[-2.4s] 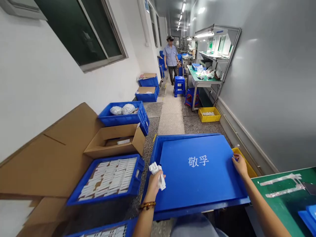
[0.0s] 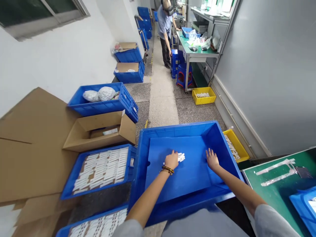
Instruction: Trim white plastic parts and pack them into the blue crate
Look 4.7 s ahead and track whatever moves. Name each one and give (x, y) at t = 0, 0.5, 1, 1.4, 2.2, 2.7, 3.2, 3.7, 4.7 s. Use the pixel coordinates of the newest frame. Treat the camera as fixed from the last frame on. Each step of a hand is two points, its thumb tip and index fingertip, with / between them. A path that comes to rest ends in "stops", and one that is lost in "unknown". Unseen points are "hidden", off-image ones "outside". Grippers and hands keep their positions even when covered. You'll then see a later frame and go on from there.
bunch of white plastic strips: (180, 157) (177, 168) (183, 162) (187, 162) (187, 159) (187, 157) (182, 154) (187, 156) (183, 155)
white plastic strip: hidden hidden hidden (192, 161) (199, 139) (200, 136) stops
white plastic strip: hidden hidden hidden hidden hidden hidden (197, 144) (202, 138) (202, 138)
left hand: (179, 160)/(178, 155) (175, 172)/(178, 160) (188, 160)/(188, 162) (194, 163)/(192, 161) unknown
right hand: (206, 159)/(204, 151) (199, 173)/(197, 159) (198, 160)/(198, 155) (195, 158)/(194, 155) (204, 139)/(202, 138) (201, 143)/(200, 139) (201, 141)/(201, 140) (199, 144)/(201, 141) (204, 144)/(206, 142)

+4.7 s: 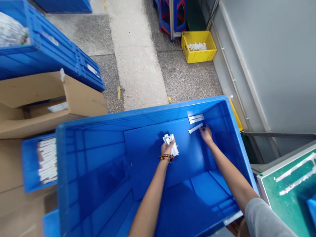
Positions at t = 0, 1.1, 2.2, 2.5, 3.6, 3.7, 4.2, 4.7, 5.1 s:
bunch of white plastic strips: (171, 144) (174, 144) (173, 145) (174, 145) (175, 145) (175, 145) (176, 145) (176, 146) (181, 147)
white plastic strip: hidden (193, 134) (198, 127) stops
white plastic strip: hidden hidden hidden hidden hidden hidden (185, 143) (194, 139) (199, 131)
left hand: (176, 139)/(173, 139) (178, 139)/(177, 141) (177, 139)/(177, 142) (177, 139)/(178, 142) (177, 141)/(178, 141) (177, 141)/(178, 141) (180, 142)/(181, 143) (180, 144)/(180, 143) (185, 146)/(183, 144)
right hand: (199, 127)/(202, 124) (200, 128)/(202, 128) (197, 135)/(197, 127) (195, 135)/(194, 126) (195, 136)/(193, 132) (193, 136)/(192, 131) (191, 134)/(190, 133) (196, 141)/(194, 139) (198, 138)/(198, 129)

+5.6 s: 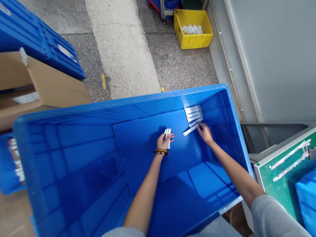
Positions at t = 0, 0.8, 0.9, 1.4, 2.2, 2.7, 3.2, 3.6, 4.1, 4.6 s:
white plastic strip: (191, 130) (196, 126) stops
white plastic strip: hidden hidden hidden hidden (171, 140) (196, 131) stops
white plastic strip: hidden hidden hidden hidden hidden (167, 136) (170, 143) (194, 137) (197, 133) (199, 131)
right hand: (196, 127)/(195, 123) (193, 125)/(192, 118) (192, 121)/(191, 114) (198, 125)/(193, 120) (177, 135)/(175, 132) (197, 132)/(196, 127) (174, 136)/(174, 136) (201, 133)/(201, 132) (189, 139)/(191, 139) (192, 133)/(194, 134)

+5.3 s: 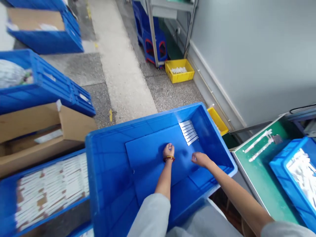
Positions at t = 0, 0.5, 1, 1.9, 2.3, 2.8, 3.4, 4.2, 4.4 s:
right hand: (194, 160)/(194, 160) (293, 219)/(291, 215) outside outside/(315, 187) outside outside outside outside outside

